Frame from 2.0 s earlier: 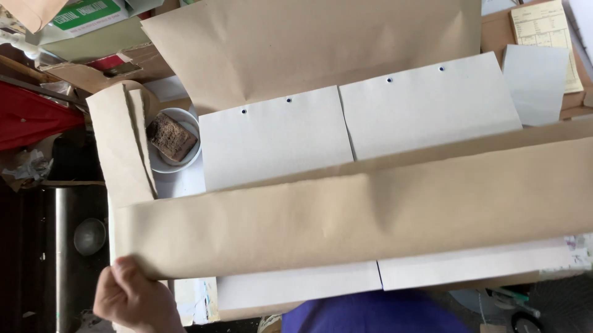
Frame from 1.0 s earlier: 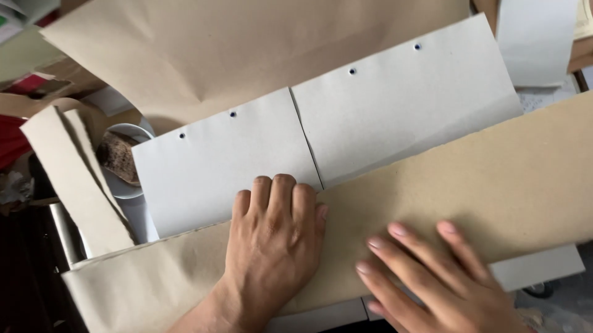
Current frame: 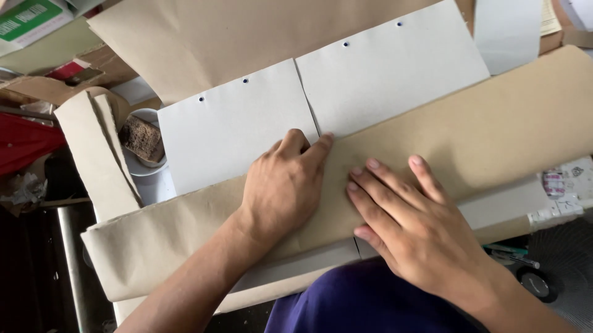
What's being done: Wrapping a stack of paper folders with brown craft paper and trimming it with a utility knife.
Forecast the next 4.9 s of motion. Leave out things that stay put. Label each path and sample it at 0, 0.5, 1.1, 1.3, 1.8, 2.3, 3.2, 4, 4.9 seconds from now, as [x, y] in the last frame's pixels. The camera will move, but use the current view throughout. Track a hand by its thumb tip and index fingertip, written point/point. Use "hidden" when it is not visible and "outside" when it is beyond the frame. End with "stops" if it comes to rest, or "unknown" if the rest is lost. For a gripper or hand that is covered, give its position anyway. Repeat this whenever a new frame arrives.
folded brown craft paper strip: [338, 190] [343, 192] [348, 183] [351, 172] [354, 167] [347, 180] [310, 205] [343, 186] [438, 144]
left hand: [316, 162]/[326, 135] [312, 165]/[330, 136] [341, 185]/[337, 140] [341, 196]/[338, 139] [344, 191]/[342, 131] [351, 209]/[359, 154] [192, 283]/[188, 271] [160, 271]/[179, 286] unknown
right hand: [357, 229]/[352, 185] [353, 234]/[351, 184] [574, 193]/[548, 180] [502, 177]/[479, 166] outside [368, 193]/[362, 143] [371, 193]/[362, 160] [419, 165]/[407, 129] outside

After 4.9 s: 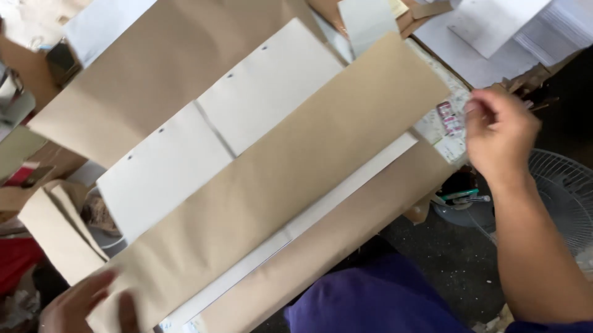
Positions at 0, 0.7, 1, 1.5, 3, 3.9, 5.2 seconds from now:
folded brown craft paper strip: [296, 155] [340, 95] [342, 86] [328, 95] [270, 155] [279, 139] [296, 143]
utility knife with pink and white handle: [448, 116] [430, 125] [452, 124] [436, 146] [439, 184] [406, 188] [451, 211]
right hand: [464, 111]/[469, 97] [451, 124]/[443, 135] [482, 109]/[453, 105] [443, 114]/[443, 129] [460, 167]/[453, 179] [420, 168]/[412, 178] [480, 200]/[463, 210]

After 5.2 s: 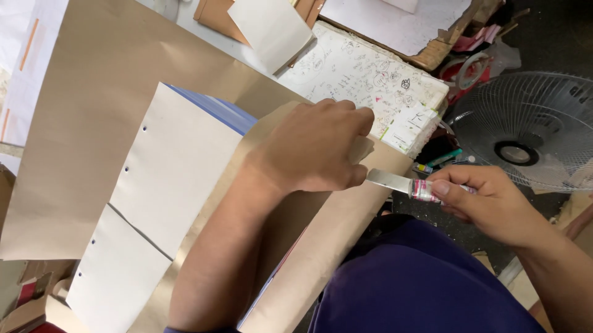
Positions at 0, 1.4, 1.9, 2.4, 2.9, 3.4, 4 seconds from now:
folded brown craft paper strip: [195, 236] [270, 157] [274, 150] [265, 153] [280, 148] [274, 132] [116, 332]
utility knife with pink and white handle: [422, 190] [354, 228] [347, 253] [361, 242] [366, 237] [373, 212] [360, 178]
left hand: [353, 168]/[349, 139] [265, 255]/[242, 208] [255, 249]/[248, 168] [242, 246]/[239, 158] [289, 193]/[253, 147] [274, 187]/[266, 164] [343, 174]/[297, 87]
right hand: [438, 184]/[427, 194] [368, 235]/[361, 215] [368, 270]/[367, 239] [375, 254]/[377, 229] [380, 246]/[379, 220] [389, 223]/[381, 195] [354, 172]/[362, 178]

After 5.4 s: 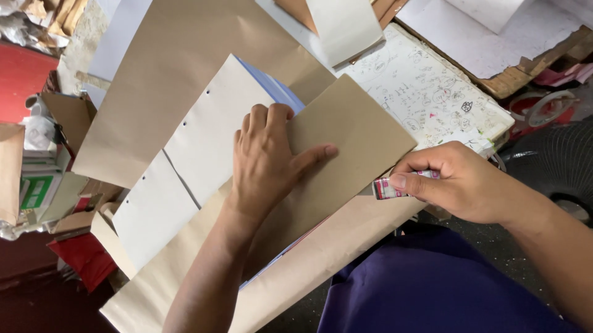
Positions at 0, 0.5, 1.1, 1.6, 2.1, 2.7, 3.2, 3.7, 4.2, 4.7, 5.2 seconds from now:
folded brown craft paper strip: [269, 227] [275, 226] [269, 237] [279, 247] [282, 255] [285, 242] [226, 313] [242, 300] [237, 300] [238, 288] [250, 285]
utility knife with pink and white handle: [389, 187] [395, 191] [378, 212] [383, 223] [368, 254] [334, 250] [347, 240] [342, 242] [315, 284] [282, 287] [274, 323]
left hand: [335, 153]/[287, 121] [329, 135]/[290, 117] [330, 131]/[293, 109] [340, 132]/[302, 100] [341, 133]/[299, 95] [336, 114]/[307, 89] [251, 274]/[258, 233] [262, 256]/[273, 215] [263, 255]/[274, 215] [263, 257]/[272, 217] [268, 252]/[275, 211]
right hand: [394, 184]/[390, 190] [402, 189]/[397, 198] [389, 213]/[390, 217] [392, 222]/[391, 221] [369, 254]/[373, 255] [340, 254]/[343, 255] [354, 242]/[352, 236] [345, 244]/[346, 241] [315, 283]/[321, 279] [289, 296]/[296, 294] [271, 325]/[275, 322]

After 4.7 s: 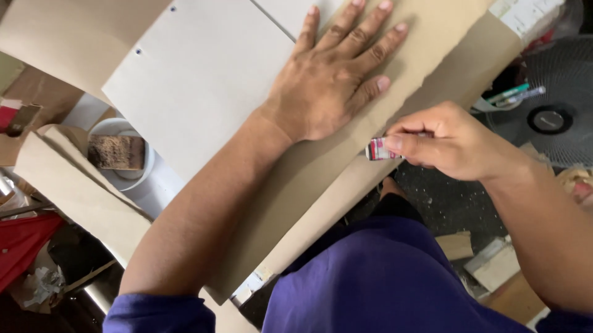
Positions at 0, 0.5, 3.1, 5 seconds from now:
folded brown craft paper strip: [329, 153] [342, 149] [345, 140] outside
utility knife with pink and white handle: [380, 149] [383, 184] [292, 318] hidden
left hand: [391, 84]/[405, 31] [395, 80]/[408, 25] [399, 74]/[388, 13] outside
right hand: [403, 147]/[394, 158] [386, 181]/[376, 188] [303, 324]/[303, 317] unknown

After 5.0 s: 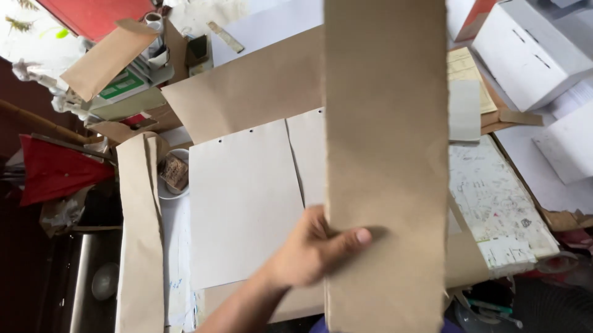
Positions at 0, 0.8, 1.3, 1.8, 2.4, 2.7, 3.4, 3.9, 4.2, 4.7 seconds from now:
folded brown craft paper strip: [385, 139] [333, 146] [335, 156] [362, 153] [359, 154] [354, 154] [343, 158] [332, 160] [342, 156] [358, 150]
utility knife with pink and white handle: hidden hidden [487, 263] [456, 271] [435, 258] [427, 248] [390, 275] [361, 273] [340, 287] [456, 284]
left hand: [365, 234]/[374, 217] [342, 207]/[309, 173] [394, 242]/[408, 218] [396, 235]/[411, 218] [395, 239]/[411, 219] [399, 240]/[411, 222] [399, 245]/[419, 225] [397, 246]/[405, 228] [398, 261]/[411, 224] [393, 251]/[417, 219]

